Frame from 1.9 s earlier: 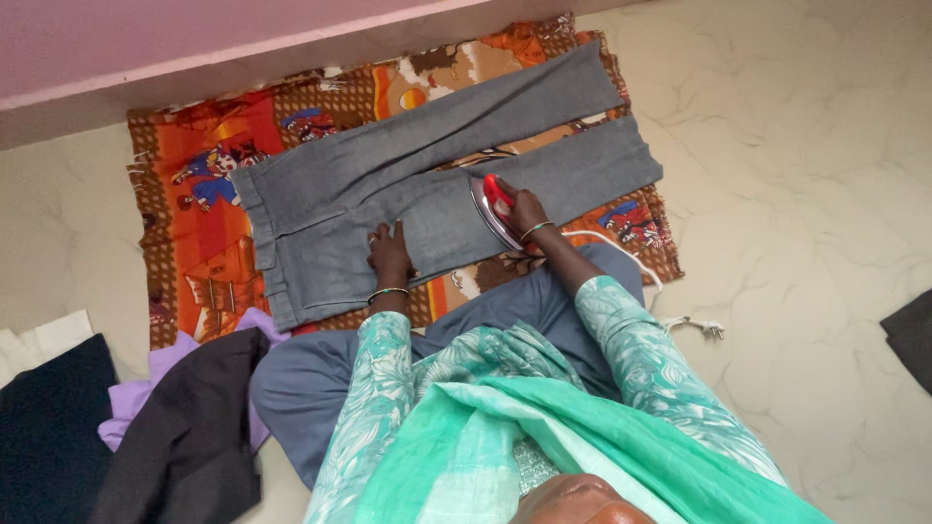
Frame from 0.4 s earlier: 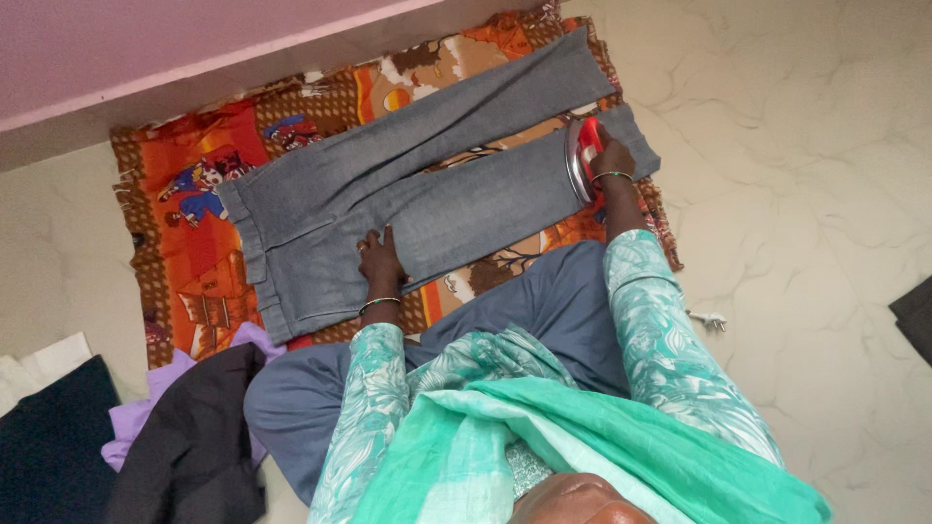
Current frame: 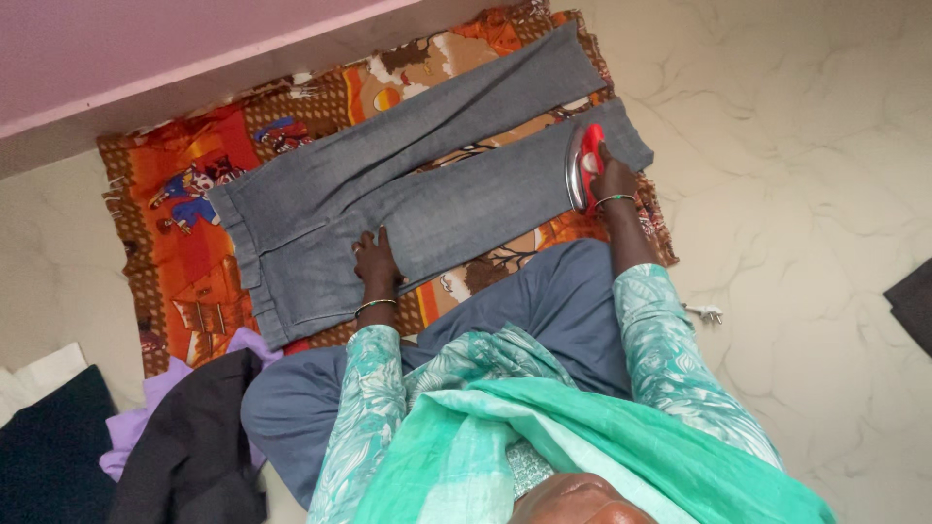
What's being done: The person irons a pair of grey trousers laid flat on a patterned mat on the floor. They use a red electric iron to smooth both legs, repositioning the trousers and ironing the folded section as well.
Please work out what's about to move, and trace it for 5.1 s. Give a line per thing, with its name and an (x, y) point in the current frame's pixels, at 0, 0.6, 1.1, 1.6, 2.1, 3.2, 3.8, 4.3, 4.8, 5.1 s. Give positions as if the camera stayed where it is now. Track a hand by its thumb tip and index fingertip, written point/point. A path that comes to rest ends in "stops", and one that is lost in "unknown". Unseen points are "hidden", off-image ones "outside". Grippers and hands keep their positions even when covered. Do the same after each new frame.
red electric iron: (587, 166) (608, 147) (614, 147) (593, 172) (519, 202) (397, 244) (342, 272) (457, 225) (428, 241) (389, 260)
left hand: (408, 281)/(381, 226) (407, 284)/(382, 227) (407, 287)/(382, 231) (411, 286)/(385, 239) (365, 327)/(341, 299) (330, 322)/(322, 319) (324, 326)/(316, 321) (323, 330)/(318, 326) (346, 324)/(347, 311) (341, 323)/(346, 311)
right hand: (598, 176)/(599, 135) (618, 154)/(626, 116) (619, 153)/(636, 117) (598, 179)/(606, 137) (536, 205)/(521, 172) (410, 244)/(398, 218) (358, 256)/(332, 252) (472, 214)/(460, 200) (441, 231)/(433, 218) (395, 254)/(388, 235)

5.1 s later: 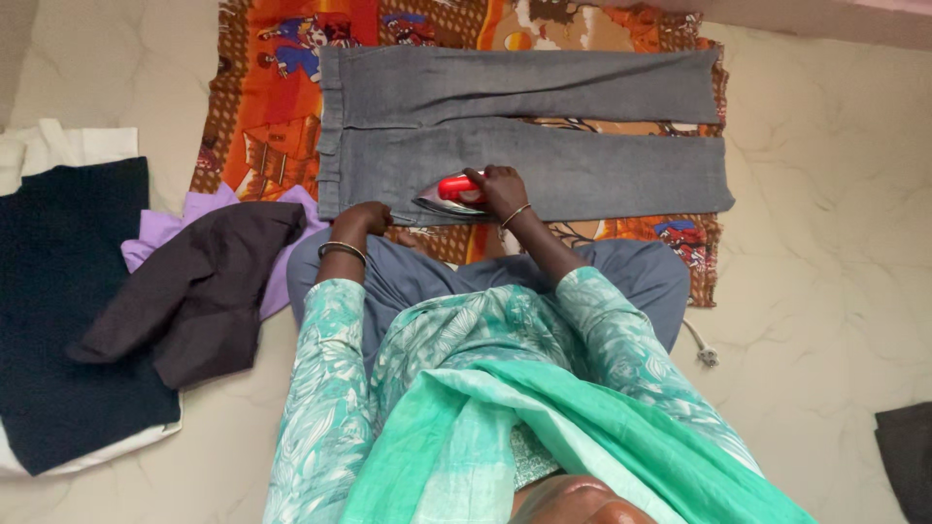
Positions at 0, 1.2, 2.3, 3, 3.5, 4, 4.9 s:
red electric iron: (457, 196) (504, 189) (571, 193) (511, 199) (583, 196) (500, 197) (428, 175)
left hand: (381, 234)/(389, 225) (398, 233)/(409, 210) (404, 224)/(408, 212) (400, 235)/(410, 211) (399, 239)/(411, 210) (399, 232)/(403, 207) (355, 220)/(347, 214)
right hand: (467, 194)/(468, 172) (539, 188)/(524, 169) (553, 185)/(571, 172) (486, 194)/(507, 184) (562, 184)/(582, 181) (473, 194)/(495, 186) (413, 167)/(424, 152)

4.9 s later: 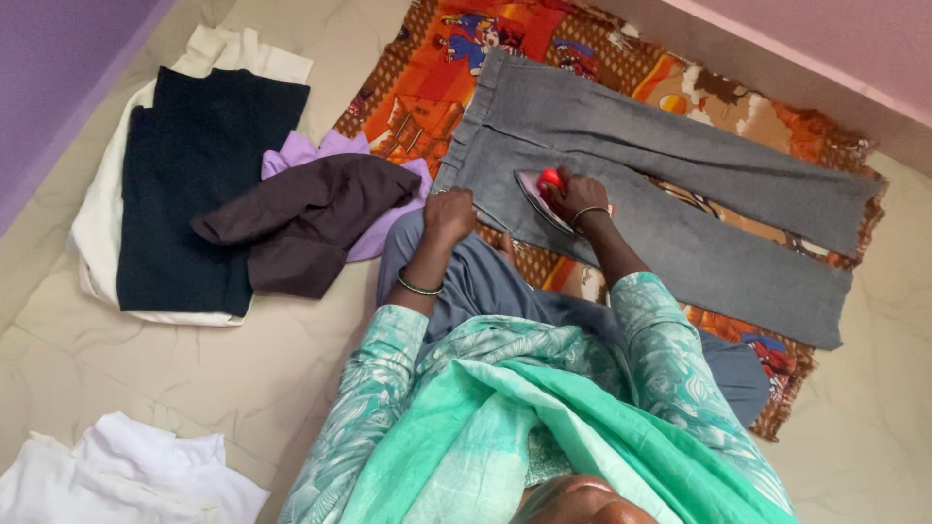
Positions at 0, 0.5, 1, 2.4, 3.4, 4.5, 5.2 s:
red electric iron: (553, 199) (520, 198) (510, 170) (628, 246) (658, 247) (743, 283) (810, 311)
left hand: (471, 213)/(466, 205) (444, 150)/(445, 149) (448, 148)/(448, 148) (476, 220)/(483, 211) (491, 211)/(506, 207) stops
right hand: (544, 187)/(559, 177) (508, 202)/(519, 185) (493, 151)/(513, 144) (627, 220)/(646, 225) (661, 225)/(683, 203) (748, 275)/(782, 245) (825, 305)/(864, 279)

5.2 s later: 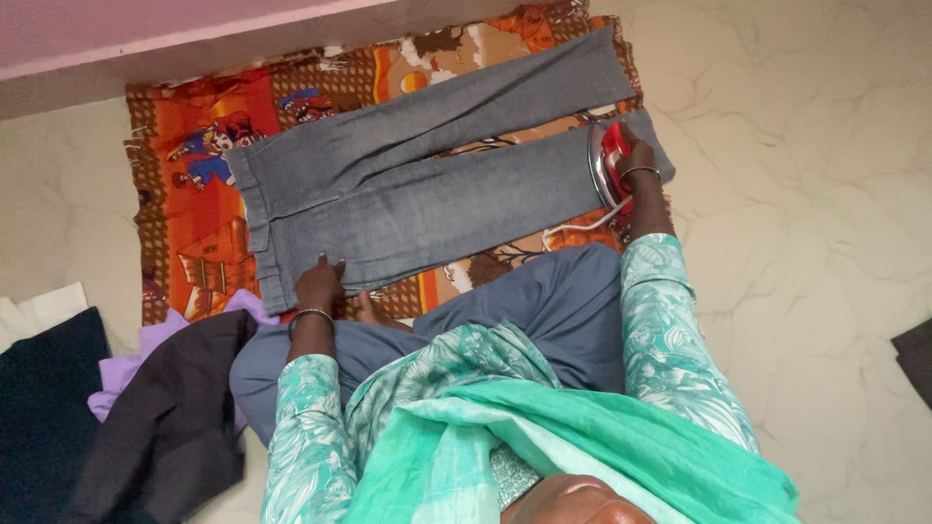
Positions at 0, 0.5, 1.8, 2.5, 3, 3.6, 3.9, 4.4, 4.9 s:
red electric iron: (610, 163) (625, 164) (630, 153) (560, 183) (487, 209) (557, 178) (517, 191) (558, 176) (607, 165)
left hand: (336, 282)/(345, 262) (337, 279)/(343, 260) (344, 279)/(328, 253) (340, 274)/(332, 255) (337, 276)/(334, 261) (344, 276)/(329, 253) (351, 274)/(341, 235) (356, 283)/(346, 239) (355, 286)/(346, 240)
right hand: (614, 152)/(621, 114) (625, 143)/(636, 106) (638, 160)/(655, 121) (568, 183)/(573, 147) (507, 210)/(489, 185) (569, 185)/(572, 153) (531, 197)/(524, 164) (571, 181)/(571, 148) (610, 171)/(628, 138)

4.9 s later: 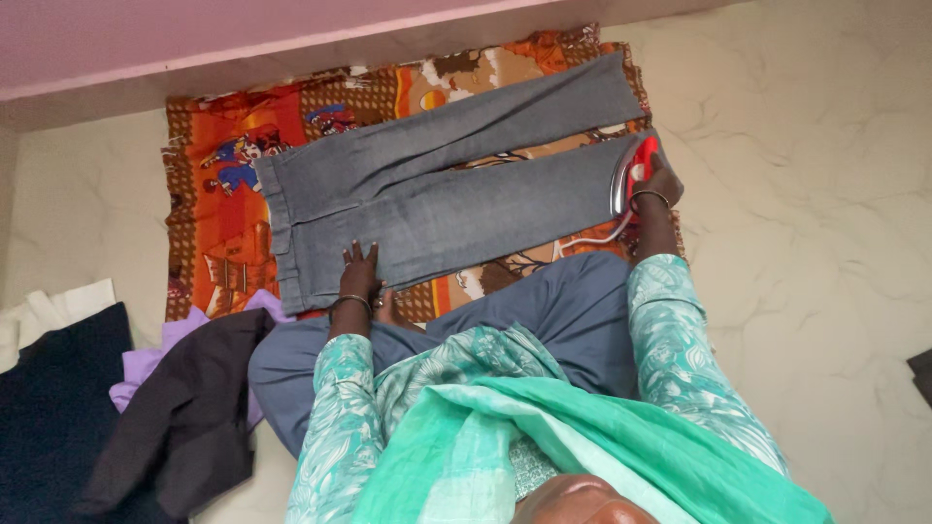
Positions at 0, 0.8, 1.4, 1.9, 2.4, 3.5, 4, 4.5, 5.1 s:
red electric iron: (633, 172) (529, 208) (580, 193) (506, 220) (564, 192) (574, 191) (595, 187) (542, 191) (629, 181)
right hand: (637, 178)/(655, 146) (547, 214)/(540, 183) (589, 196)/(596, 169) (524, 224)/(515, 197) (579, 189)/(585, 166) (592, 191)/(590, 172) (604, 189)/(613, 168) (561, 190)/(557, 168) (630, 176)/(648, 173)

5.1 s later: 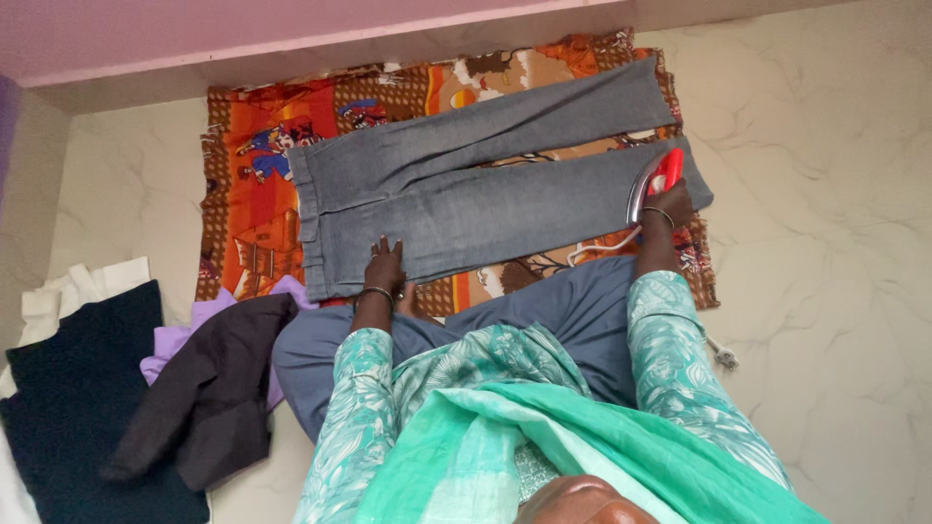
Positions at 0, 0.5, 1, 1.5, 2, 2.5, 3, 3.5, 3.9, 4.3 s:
red electric iron: (657, 186) (594, 195) (585, 187) (589, 194) (537, 204) (589, 187) (536, 211) (604, 187) (625, 184) (594, 192)
right hand: (658, 182)/(678, 179) (606, 197)/(610, 175) (598, 188)/(604, 165) (603, 193)/(606, 170) (561, 203)/(552, 181) (604, 188)/(607, 165) (560, 209)/(551, 186) (620, 187)/(623, 171) (633, 185)/(642, 170) (612, 192)/(616, 169)

